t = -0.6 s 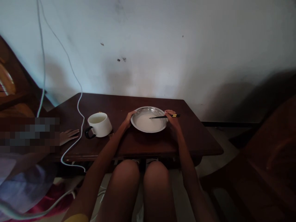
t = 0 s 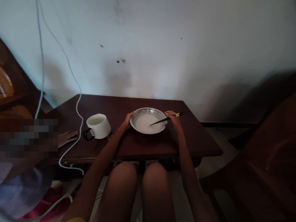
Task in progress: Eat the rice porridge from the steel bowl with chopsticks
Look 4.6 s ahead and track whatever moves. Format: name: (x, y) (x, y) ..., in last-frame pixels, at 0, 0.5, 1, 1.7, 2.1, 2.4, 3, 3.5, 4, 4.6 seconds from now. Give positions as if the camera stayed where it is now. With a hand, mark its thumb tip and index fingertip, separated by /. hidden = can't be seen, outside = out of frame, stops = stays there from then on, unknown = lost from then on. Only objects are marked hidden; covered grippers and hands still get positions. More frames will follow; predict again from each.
black chopsticks with gold bands: (166, 119) (163, 119) (163, 120) (161, 118) (159, 119) (167, 119) (159, 119) (159, 120) (161, 119) (165, 118)

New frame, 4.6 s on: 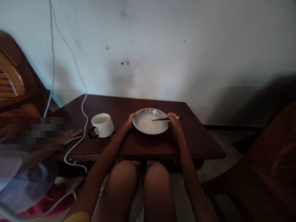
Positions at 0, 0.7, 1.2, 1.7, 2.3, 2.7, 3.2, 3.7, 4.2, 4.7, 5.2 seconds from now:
black chopsticks with gold bands: (167, 119) (161, 120) (165, 122) (166, 122) (168, 119) (164, 119) (162, 121) (161, 123) (170, 119) (165, 119) (161, 121)
right hand: (166, 114)/(165, 118) (160, 117)/(162, 120) (164, 115)/(165, 120) (166, 115)/(166, 120) (168, 114)/(167, 119) (163, 115)/(163, 118) (162, 117)/(162, 119) (162, 116)/(163, 120) (169, 113)/(168, 117) (163, 114)/(165, 118) (161, 117)/(163, 119)

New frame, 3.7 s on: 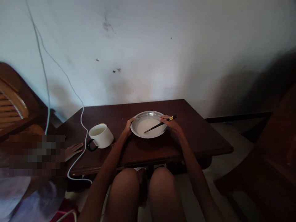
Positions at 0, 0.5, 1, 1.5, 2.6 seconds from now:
black chopsticks with gold bands: (160, 124) (169, 119) (163, 119) (160, 123) (164, 122)
right hand: (160, 117)/(162, 121) (167, 113)/(167, 117) (161, 115)/(163, 118) (159, 118)/(161, 120) (163, 116)/(165, 120)

